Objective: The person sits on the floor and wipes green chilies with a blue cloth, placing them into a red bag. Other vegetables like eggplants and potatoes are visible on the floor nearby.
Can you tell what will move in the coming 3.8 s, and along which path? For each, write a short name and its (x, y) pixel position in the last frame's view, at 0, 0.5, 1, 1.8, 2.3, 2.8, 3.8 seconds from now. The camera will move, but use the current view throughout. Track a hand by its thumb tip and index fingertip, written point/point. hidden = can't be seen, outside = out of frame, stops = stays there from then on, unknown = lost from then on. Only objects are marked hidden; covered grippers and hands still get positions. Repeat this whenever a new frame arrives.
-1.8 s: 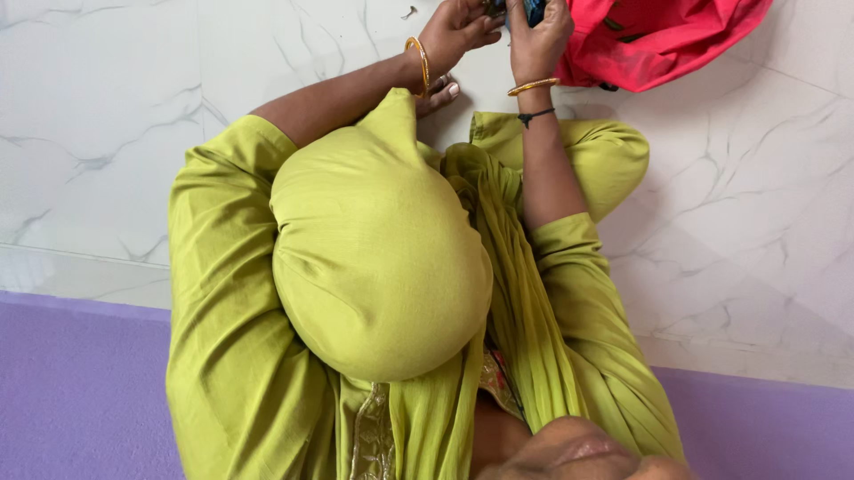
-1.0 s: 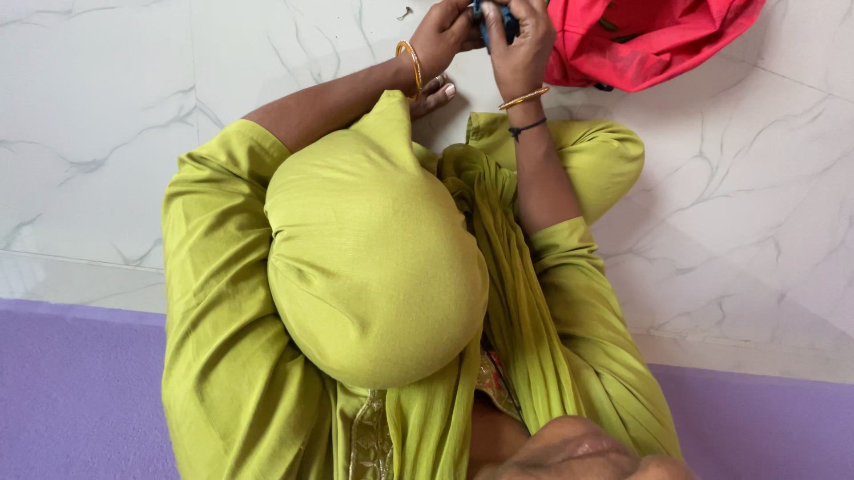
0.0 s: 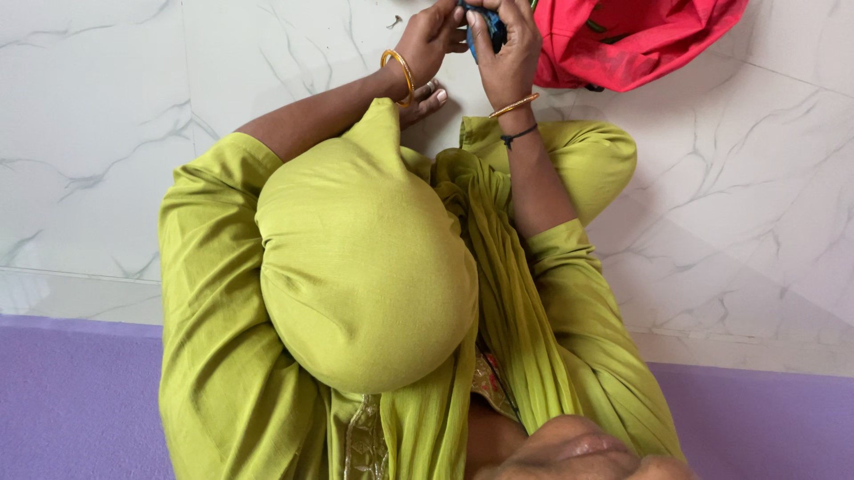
blue cloth: (486, 29) (481, 26) (508, 14) (517, 14) (529, 42) (558, 55) (561, 51)
left hand: (458, 14)/(470, 9) (453, 8)/(470, 7) outside (453, 27)/(463, 22) outside (458, 116)/(445, 114) (445, 111)/(442, 106)
right hand: (473, 14)/(481, 8) (465, 13)/(474, 6) outside/(514, 1) outside (527, 10)/outside (561, 28)/(568, 31) (566, 35)/(564, 55)

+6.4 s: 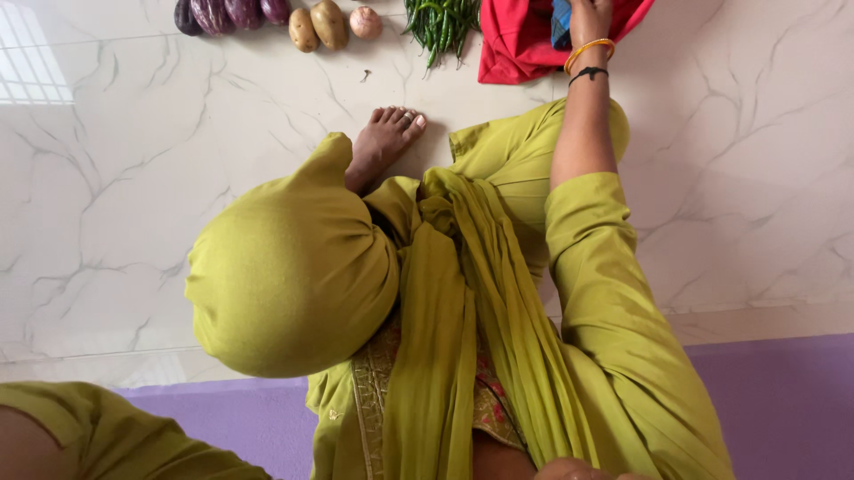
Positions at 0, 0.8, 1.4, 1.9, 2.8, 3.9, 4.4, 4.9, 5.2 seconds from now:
blue cloth: hidden (551, 17) (574, 3) (554, 1) (399, 5) (421, 21) (412, 12) (425, 3) (426, 3)
few green chilies: hidden hidden hidden outside hidden (399, 5) (389, 6) (397, 0) outside
left hand: (405, 134)/(419, 116) (397, 133)/(419, 99) (454, 138)/(524, 95) (483, 31)/(501, 4) (393, 6)/(401, 24) (407, 15)/(407, 22) (400, 15)/(385, 14) (402, 23)/(388, 16) (394, 12)/(380, 7)

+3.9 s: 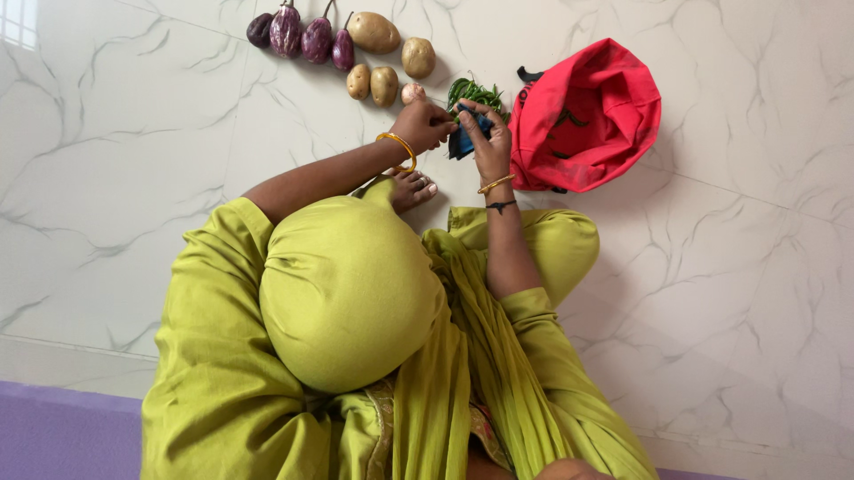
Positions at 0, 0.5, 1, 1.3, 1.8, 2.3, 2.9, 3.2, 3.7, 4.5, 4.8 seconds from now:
blue cloth: (467, 133) (473, 127) (479, 124) (483, 125) (470, 124) (478, 128) (463, 135) (480, 128) (471, 130) (468, 130) (461, 132)
left hand: (455, 124)/(451, 129) (453, 123)/(442, 118) (452, 129)/(444, 120) (448, 119)/(439, 111) (451, 113)/(455, 104) (452, 120)/(457, 104) (448, 125)/(455, 112) (452, 131)/(460, 116) (450, 118)/(462, 105) (446, 116)/(452, 75) (446, 114)/(453, 79)

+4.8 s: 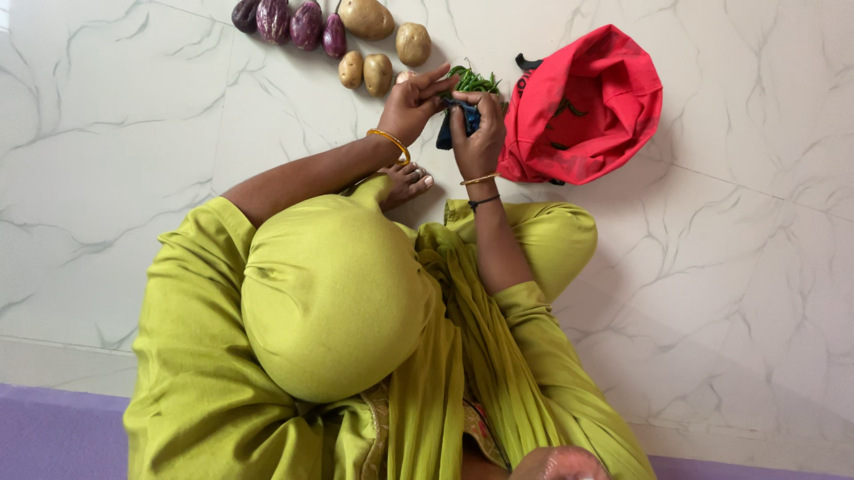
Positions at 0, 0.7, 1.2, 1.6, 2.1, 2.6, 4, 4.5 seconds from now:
blue cloth: (458, 121) (450, 136) (510, 125) (595, 161) (544, 163) (568, 128) (433, 152) (434, 132)
few green chilies: (446, 100) (430, 121) hidden hidden hidden hidden hidden hidden
left hand: (441, 101)/(450, 64) (434, 133)/(437, 114) (439, 155)/(444, 148) (438, 153)/(443, 151) (435, 159)/(438, 157) (430, 161)/(433, 159) (418, 110)/(429, 104) (427, 128)/(436, 114)
right hand: (457, 107)/(462, 99) (443, 116)/(446, 111) (513, 104)/(517, 98) (604, 131)/(603, 122) (545, 133)/(555, 120) (570, 125)/(577, 112) (420, 138)/(421, 124) (432, 126)/(428, 113)

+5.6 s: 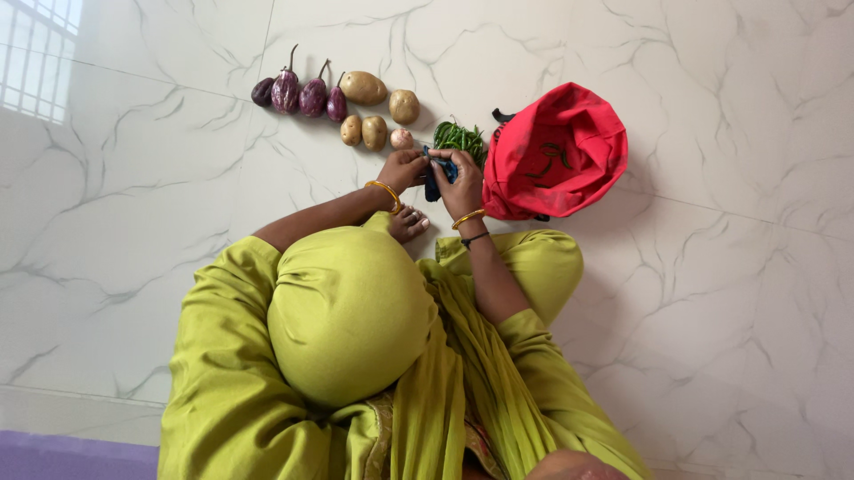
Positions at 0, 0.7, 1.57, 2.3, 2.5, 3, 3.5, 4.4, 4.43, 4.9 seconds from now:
few green chilies: (426, 155) (434, 158) (416, 161) (415, 149) (411, 144) (414, 155) (418, 166) hidden hidden hidden
left hand: (426, 156)/(432, 157) (425, 158)/(435, 155) (409, 149)/(420, 147) (407, 143)/(417, 139) (406, 140)/(414, 133) (417, 156)/(426, 150) (416, 157)/(427, 153) (420, 171)/(428, 158) (422, 175)/(430, 159) (417, 167)/(424, 148)

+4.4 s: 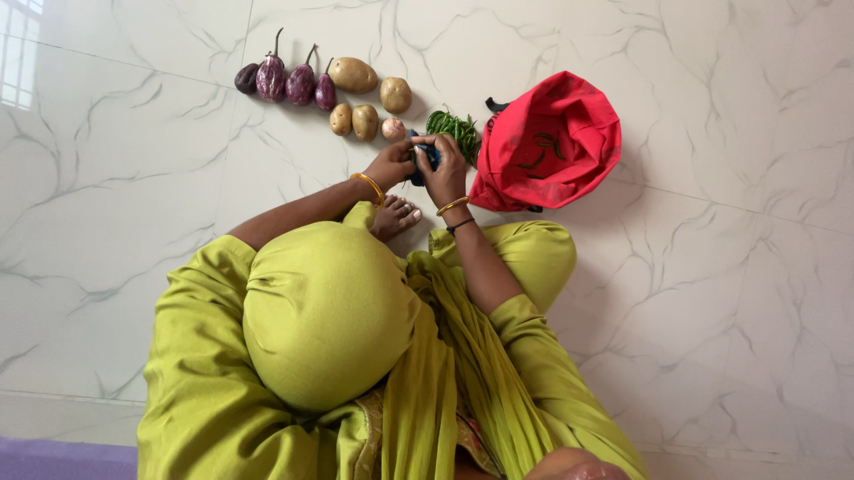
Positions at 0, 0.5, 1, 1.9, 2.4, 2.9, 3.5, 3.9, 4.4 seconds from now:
blue cloth: (423, 160) (419, 165) (423, 164) (565, 156) (550, 162) (427, 176) (422, 168) (435, 161) (430, 164)
green chili: hidden hidden hidden hidden (553, 138) (495, 149) (409, 164) stops
left hand: (413, 164)/(422, 147) (408, 156)/(415, 136) (407, 142)/(414, 141) (411, 159)/(420, 160) (410, 160)/(420, 161) (405, 141)/(422, 152) (406, 159)/(417, 156) (411, 160)/(417, 153) (410, 165)/(418, 158)
right hand: (419, 150)/(418, 141) (415, 154)/(413, 145) (408, 159)/(415, 153) (560, 157)/(563, 139) (550, 139)/(561, 129) (417, 172)/(416, 158) (412, 171)/(410, 153) (426, 153)/(428, 142) (425, 154)/(423, 145)

